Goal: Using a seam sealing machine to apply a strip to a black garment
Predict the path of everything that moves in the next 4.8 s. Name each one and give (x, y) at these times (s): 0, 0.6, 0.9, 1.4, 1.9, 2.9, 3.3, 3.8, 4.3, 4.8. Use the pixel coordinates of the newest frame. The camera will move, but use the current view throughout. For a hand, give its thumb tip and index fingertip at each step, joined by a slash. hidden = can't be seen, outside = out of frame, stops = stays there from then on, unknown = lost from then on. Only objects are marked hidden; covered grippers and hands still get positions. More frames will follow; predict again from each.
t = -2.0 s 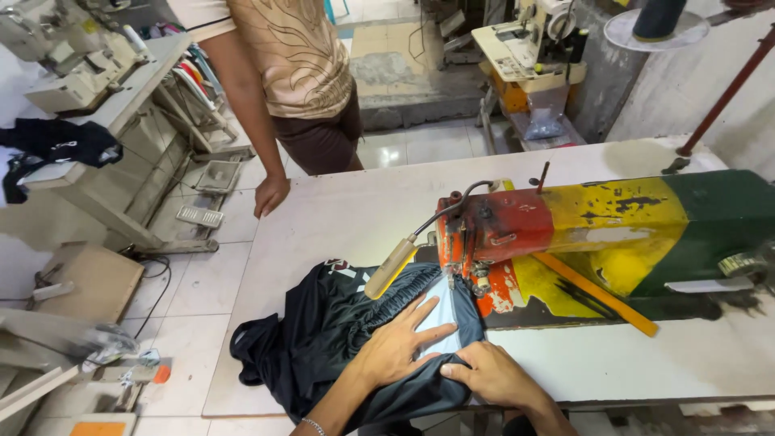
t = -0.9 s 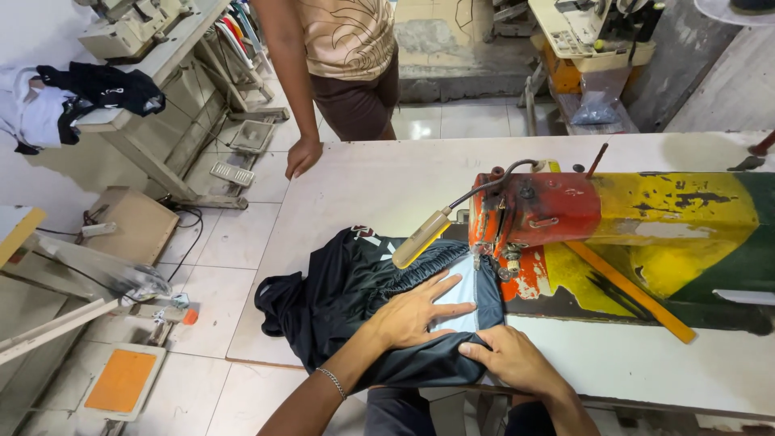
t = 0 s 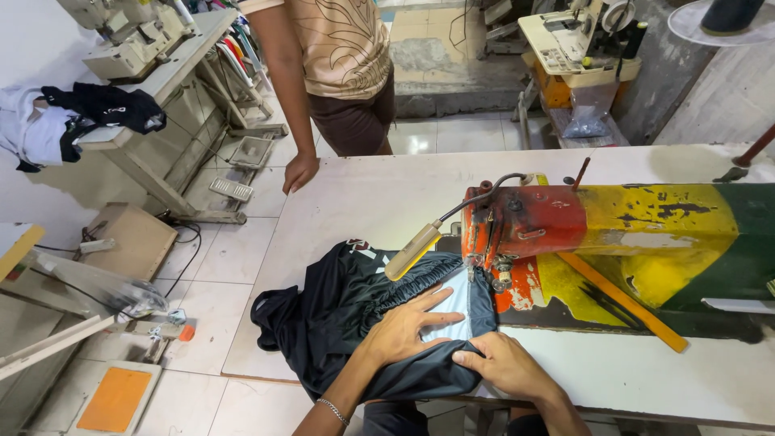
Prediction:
black shorts with white lining: (373, 321) (370, 320) (371, 319) (371, 320) (373, 317) (380, 286) (385, 269) (387, 250) (393, 269) (389, 296)
left hand: (449, 338)/(461, 319) (449, 338)/(461, 318) (449, 338)/(461, 319) (447, 338)/(460, 318) (448, 336)/(457, 317) (474, 231)/(471, 205) (474, 212)/(456, 181) (471, 202)/(457, 178) (420, 336)/(384, 331) (331, 345)/(292, 338)
right hand: (454, 355)/(489, 357) (454, 355)/(489, 356) (454, 355)/(488, 356) (453, 355)/(488, 359) (455, 363)/(476, 381) (461, 383)/(506, 394) (465, 359)/(508, 367) (474, 311)/(491, 334) (486, 319)/(475, 316) (465, 328)/(469, 328)

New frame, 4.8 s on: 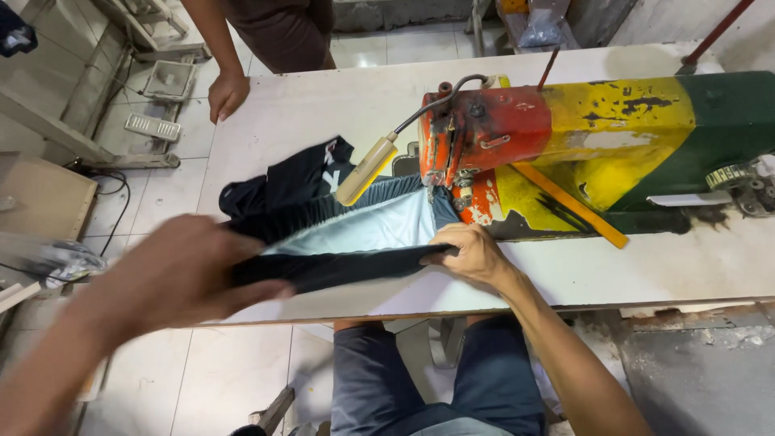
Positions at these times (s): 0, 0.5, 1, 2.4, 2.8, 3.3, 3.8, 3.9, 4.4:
black shorts with white lining: (341, 230) (246, 308) (260, 308) (336, 269) (333, 264) (334, 268) (331, 258) (330, 257) (328, 250)
left hand: (279, 289)/(232, 287) (131, 430)/(34, 414) (165, 427)/(104, 412) (395, 273)/(387, 277) (381, 263)/(375, 265) (429, 217)/(416, 196) (421, 179)/(409, 178) (419, 175)/(411, 164) (423, 173)/(419, 149)
right hand: (425, 254)/(429, 254) (327, 270)/(326, 257) (322, 285)/(329, 272) (425, 334)/(461, 338) (430, 321)/(456, 331) (428, 322)/(450, 330) (420, 323)/(461, 314) (419, 325)/(462, 315) (426, 340)/(471, 330)

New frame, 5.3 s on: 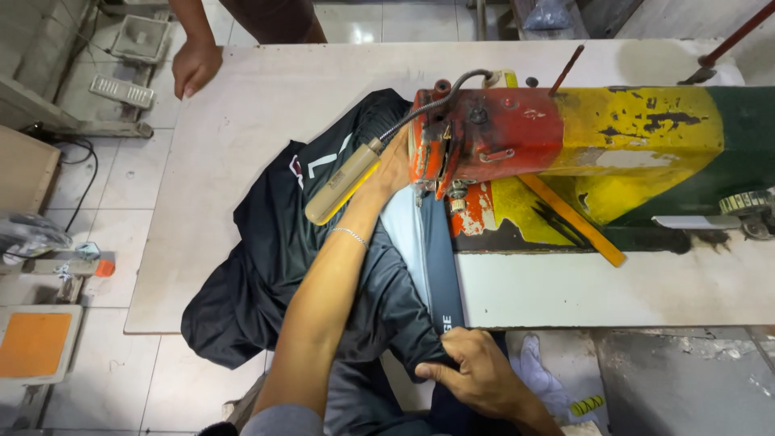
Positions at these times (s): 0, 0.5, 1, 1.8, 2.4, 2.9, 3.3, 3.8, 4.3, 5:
black shorts with white lining: (305, 242) (300, 242) (306, 205) (306, 167) (310, 213) (274, 315) (243, 357) (264, 339) (319, 293) (309, 271)
left hand: (439, 147)/(418, 111) (436, 147)/(426, 103) (437, 117)/(412, 80) (433, 92)/(407, 56) (357, 306)/(315, 294) outside outside outside (293, 276)/(234, 263) (364, 285)/(318, 213)
right hand: (413, 370)/(453, 374) (412, 359)/(455, 365) (407, 324)/(454, 326) (404, 251)/(447, 253) (431, 256)/(412, 251) (426, 256)/(395, 247) (290, 328)/(295, 312) (348, 365)/(386, 337) (366, 370)/(396, 364) (391, 367)/(432, 368)

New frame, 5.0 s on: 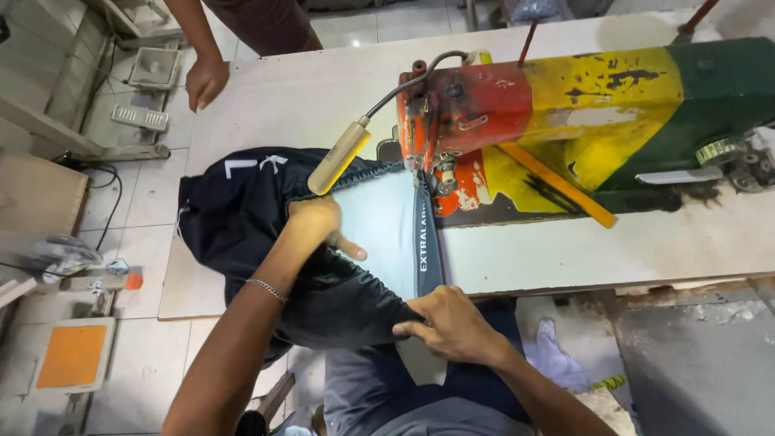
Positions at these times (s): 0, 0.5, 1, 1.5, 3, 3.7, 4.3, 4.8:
black shorts with white lining: (317, 248) (313, 247) (315, 242) (317, 219) (324, 157) (293, 251) (272, 288) (311, 256)
left hand: (369, 260)/(324, 201) (366, 240)/(388, 222) (424, 219)/(414, 209) (429, 138)/(402, 99) (408, 98)/(392, 79) (242, 397)/(184, 385) outside/(124, 425) (375, 239)/(361, 241)
right hand: (396, 328)/(433, 326) (407, 320)/(435, 328) (408, 315)/(436, 322) (405, 322)/(451, 313) (413, 228)/(441, 230) (425, 227)/(400, 222) (341, 310)/(364, 292) (398, 317)/(442, 321)

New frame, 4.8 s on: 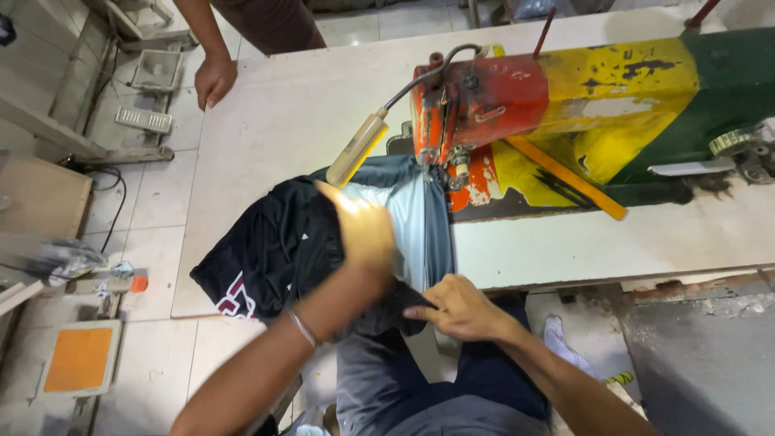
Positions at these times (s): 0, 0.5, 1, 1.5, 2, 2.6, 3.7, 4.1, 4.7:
black shorts with white lining: (321, 248) (314, 245) (317, 243) (319, 249) (319, 231) (328, 206) (326, 157) (327, 177) (331, 188)
left hand: (384, 231)/(370, 234) (371, 231)/(368, 236) (396, 228)/(392, 233) (422, 224)/(407, 190) (416, 139)/(407, 131) (424, 108)/(413, 101) (398, 123)/(390, 112) (375, 238)/(356, 235) (353, 237)/(315, 222)
right hand: (409, 308)/(452, 311) (410, 300)/(454, 309) (407, 300)/(450, 309) (405, 300)/(447, 310) (402, 304)/(447, 308) (420, 305)/(464, 311) (425, 207)/(444, 227) (445, 218)/(428, 214) (432, 212)/(428, 217)

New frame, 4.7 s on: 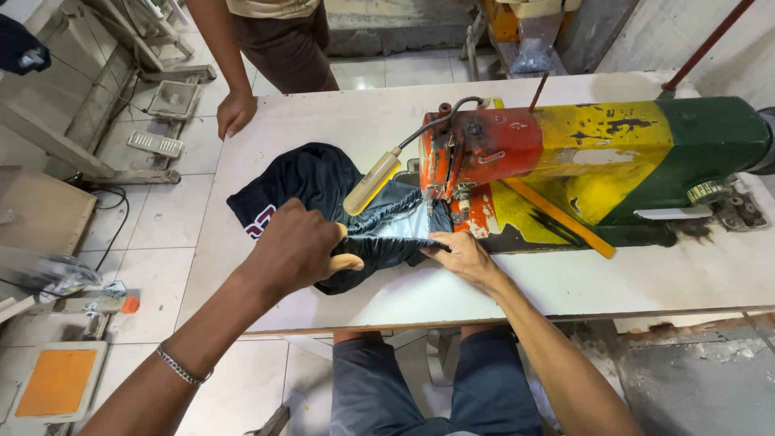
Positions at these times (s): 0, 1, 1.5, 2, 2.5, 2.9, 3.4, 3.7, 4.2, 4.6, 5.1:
black shorts with white lining: (339, 218) (352, 248) (336, 261) (336, 270) (340, 228) (343, 234) (331, 232) (333, 233) (338, 219) (351, 213) (370, 239)
left hand: (358, 264)/(324, 249) (288, 259)/(319, 221) (416, 263)/(421, 245) (415, 225)/(408, 205) (403, 184)/(402, 173) (361, 295)/(339, 237) (290, 310)/(279, 299) (428, 219)/(431, 224) (417, 192)/(410, 177) (432, 175)/(427, 165) (419, 163)/(419, 150)
right hand: (432, 246)/(427, 250) (426, 303)/(413, 291) (424, 289)/(414, 276) (450, 269)/(428, 262) (408, 274)/(403, 254) (425, 276)/(406, 255) (431, 277)/(408, 260) (427, 280)/(415, 268) (429, 280)/(416, 265) (378, 358)/(400, 355) (430, 341)/(454, 352)

